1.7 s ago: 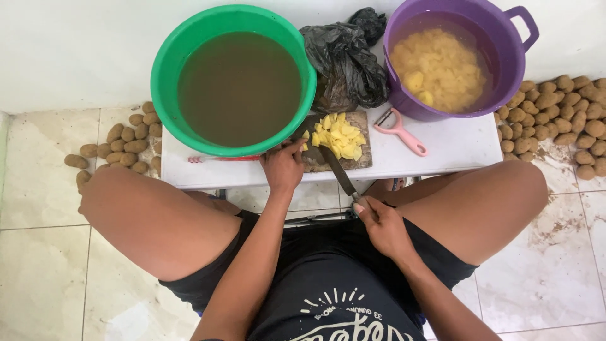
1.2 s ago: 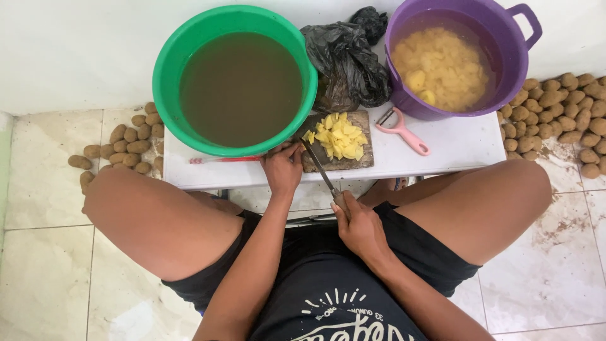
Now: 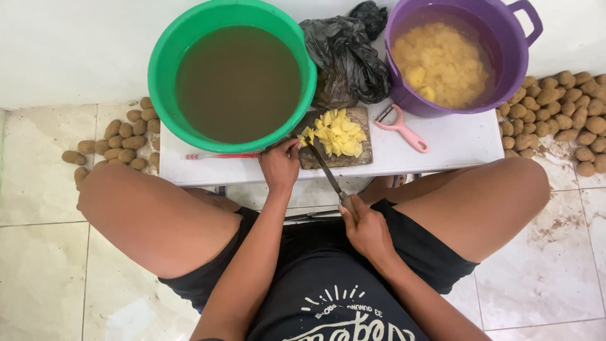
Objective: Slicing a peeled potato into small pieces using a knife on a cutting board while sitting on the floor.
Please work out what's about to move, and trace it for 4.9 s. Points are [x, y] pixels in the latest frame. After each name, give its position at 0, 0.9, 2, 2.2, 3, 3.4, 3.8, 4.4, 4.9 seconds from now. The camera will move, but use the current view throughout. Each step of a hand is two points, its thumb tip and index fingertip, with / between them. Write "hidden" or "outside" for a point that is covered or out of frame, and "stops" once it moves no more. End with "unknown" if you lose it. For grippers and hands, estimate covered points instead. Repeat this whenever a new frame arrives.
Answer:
kitchen knife: [334, 184] [334, 180] [330, 179] [336, 180] [352, 178] [361, 177] [336, 178] [328, 179] [324, 174]
left hand: [299, 146]/[299, 143] [302, 148]/[301, 145] [298, 146]/[299, 145] [300, 148]/[300, 146] [318, 145]/[313, 134] [312, 140]/[308, 131] [305, 149]/[303, 144] [296, 148]/[299, 146] [297, 148]/[298, 145]
right hand: [343, 211]/[352, 198] [348, 205]/[353, 187] [339, 205]/[348, 187] [352, 203]/[357, 194] [363, 204]/[371, 185] [376, 209]/[381, 188] [344, 204]/[354, 187] [338, 206]/[344, 185] [332, 198]/[339, 178]

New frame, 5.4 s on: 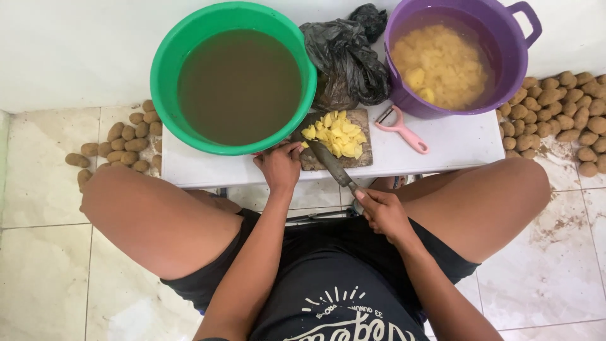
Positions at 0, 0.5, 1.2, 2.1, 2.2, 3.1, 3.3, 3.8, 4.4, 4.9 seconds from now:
kitchen knife: [341, 176] [348, 180] [333, 182] [325, 173] [329, 176] [357, 181] [364, 181] [327, 178] stops
left hand: [302, 148]/[300, 146] [301, 149]/[300, 147] [298, 150]/[298, 148] [297, 149]/[297, 147] [299, 149]/[299, 148] [322, 146]/[310, 137] [302, 145]/[299, 136] [298, 148]/[297, 145] stops
right hand: [357, 192]/[355, 192] [362, 206]/[371, 192] [344, 207]/[351, 188] [336, 200]/[342, 179] [341, 203]/[348, 184] [372, 205]/[375, 185] [370, 206]/[379, 184] [338, 203]/[343, 183] [338, 206]/[344, 186] [333, 203]/[339, 184]

